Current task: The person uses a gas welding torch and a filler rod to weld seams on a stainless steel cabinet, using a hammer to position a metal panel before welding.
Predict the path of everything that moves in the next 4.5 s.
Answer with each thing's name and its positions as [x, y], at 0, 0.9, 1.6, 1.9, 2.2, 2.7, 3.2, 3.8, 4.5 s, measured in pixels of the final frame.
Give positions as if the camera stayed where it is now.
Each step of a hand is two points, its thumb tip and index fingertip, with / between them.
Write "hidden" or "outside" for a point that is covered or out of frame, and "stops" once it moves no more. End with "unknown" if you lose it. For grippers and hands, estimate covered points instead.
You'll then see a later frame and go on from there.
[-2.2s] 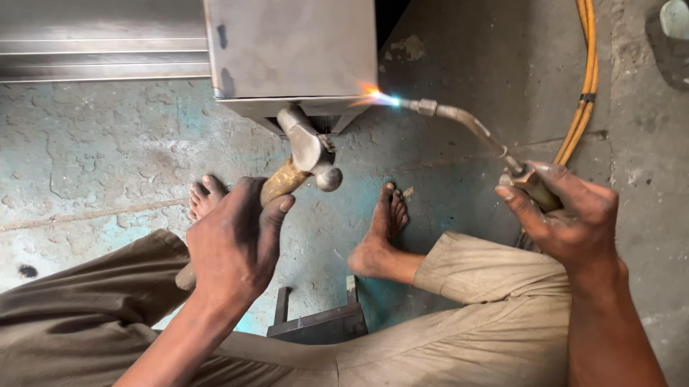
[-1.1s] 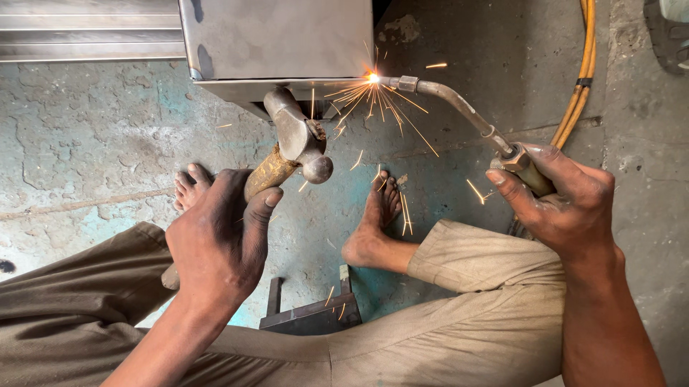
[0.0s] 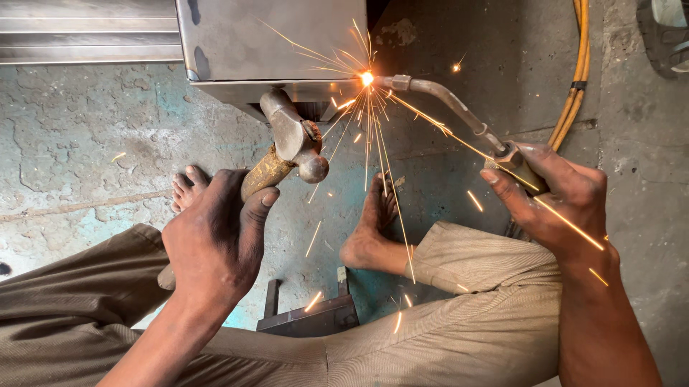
ball-peen hammer with wooden handle: [264, 176] [229, 173] [206, 180] [200, 182] [194, 185] [189, 187] [179, 189] stops
gas welding torch with orange hoses: [502, 151] [469, 116] [423, 116] [412, 119] [419, 119] [396, 123] stops
left hand: [273, 193]/[252, 177] [243, 182]/[223, 182] [219, 190]/[207, 182] [212, 193]/[201, 185] [207, 195]/[197, 191] [201, 198]/[187, 196] [192, 197]/[181, 192] [190, 198]/[180, 189] [185, 197]/[174, 182]
right hand: [490, 173]/[509, 150] [461, 145]/[478, 118] [414, 148]/[429, 121] [404, 149]/[417, 120] [409, 151]/[422, 128] [388, 150]/[398, 127] stops

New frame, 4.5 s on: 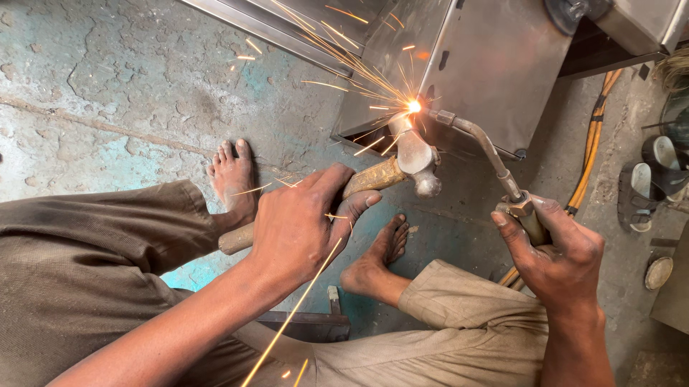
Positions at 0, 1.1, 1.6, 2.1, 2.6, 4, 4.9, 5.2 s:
ball-peen hammer with wooden handle: [357, 184] [358, 186] [373, 170] [418, 196] [406, 199] [392, 213] [399, 213] [403, 213]
gas welding torch with orange hoses: [516, 198] [663, 187] outside outside [530, 234] [469, 237] stops
left hand: [374, 197]/[350, 176] [374, 210]/[344, 194] [402, 200]/[368, 169] [438, 219]/[439, 174] [410, 219]/[399, 175] [402, 236]/[384, 215] [415, 240]/[388, 218] [417, 237]/[394, 216]
right hand: [499, 216]/[516, 202] [613, 202]/[624, 199] [657, 222]/[667, 224] outside [515, 247]/[533, 238] [469, 250]/[480, 233] stops

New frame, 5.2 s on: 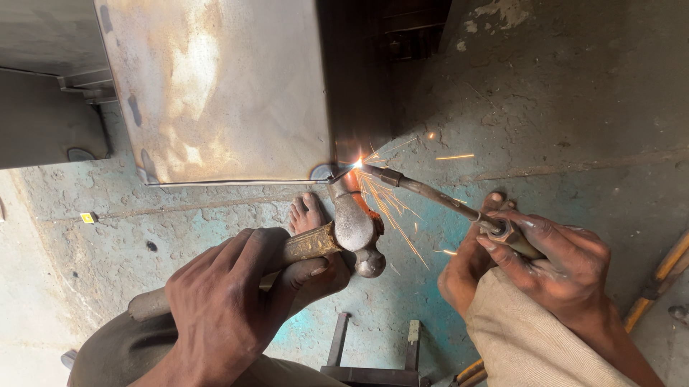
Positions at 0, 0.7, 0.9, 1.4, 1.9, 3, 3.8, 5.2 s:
ball-peen hammer with wooden handle: [291, 249] [292, 247] [292, 245] [261, 239] [214, 245] [241, 200] [250, 204] [261, 204]
gas welding torch with orange hoses: [487, 223] [487, 219] [507, 217] outside outside [503, 290] [489, 243] [529, 219]
left hand: [319, 273]/[283, 256] [318, 269]/[282, 256] [320, 266]/[282, 258] [289, 263]/[265, 231] [232, 255]/[218, 209] [244, 220]/[253, 184] [237, 222]/[263, 185] [250, 220]/[274, 190]
right hand: [491, 241]/[502, 216] [493, 240]/[503, 214] [507, 237]/[517, 216] [665, 214]/outside outside outside/[525, 352] [482, 386]/[557, 378] [516, 386]/outside

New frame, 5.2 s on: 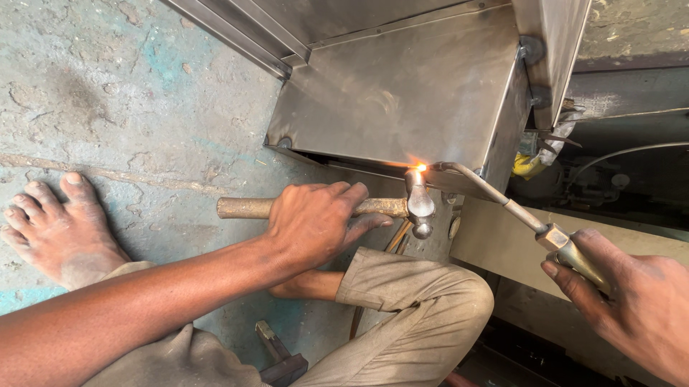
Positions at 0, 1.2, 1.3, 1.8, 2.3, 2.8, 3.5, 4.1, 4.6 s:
ball-peen hammer with wooden handle: [351, 207] [352, 208] [352, 208] [353, 207] [352, 208] [347, 206] [346, 204] [344, 203] [331, 189]
gas welding torch with orange hoses: [549, 235] [546, 235] [546, 235] [542, 234] [540, 234] [534, 236] [535, 236] [562, 222] [607, 252]
left hand: [394, 222]/[362, 198] [394, 221]/[364, 200] [393, 223]/[362, 202] [393, 224]/[360, 204] [394, 225]/[358, 206] [389, 225]/[355, 202] [384, 225]/[350, 202] [388, 226]/[356, 199] [369, 223]/[348, 189]
right hand: [549, 273]/[570, 263] [546, 272]/[566, 259] [545, 272]/[567, 260] [546, 274]/[566, 261] [540, 272]/[563, 259] [540, 273]/[553, 262] [539, 274]/[554, 263] [558, 261]/[560, 244] [577, 268]/[567, 267]

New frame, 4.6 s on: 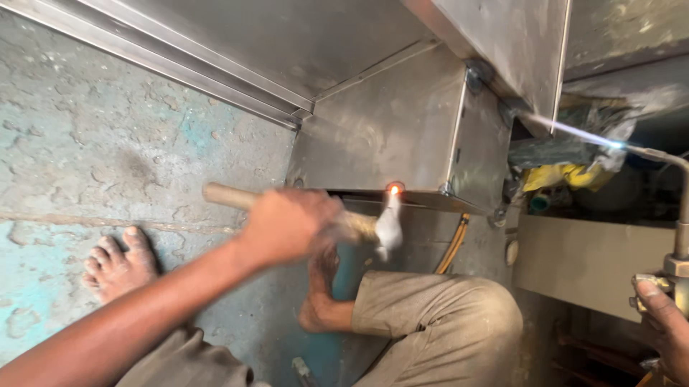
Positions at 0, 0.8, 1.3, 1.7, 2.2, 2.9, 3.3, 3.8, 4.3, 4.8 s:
ball-peen hammer with wooden handle: [334, 220] [109, 228] [54, 243] [54, 243] hidden hidden hidden hidden hidden hidden
gas welding torch with orange hoses: [679, 263] [551, 222] [596, 140] [527, 227] [486, 238] [480, 239] [484, 238] stops
thin metal filler rod: hidden hidden hidden outside [492, 197] [477, 196] [480, 199] [482, 200] [488, 200] [489, 193]
left hand: [359, 248]/[337, 218] [158, 209]/[130, 224] unknown
right hand: [641, 286]/[633, 286] [528, 234]/[516, 250] [572, 157]/[565, 157] [519, 244]/[522, 227] [481, 260]/[489, 249] [474, 262]/[484, 248] [477, 261]/[485, 248] [476, 260]/[484, 248] stops

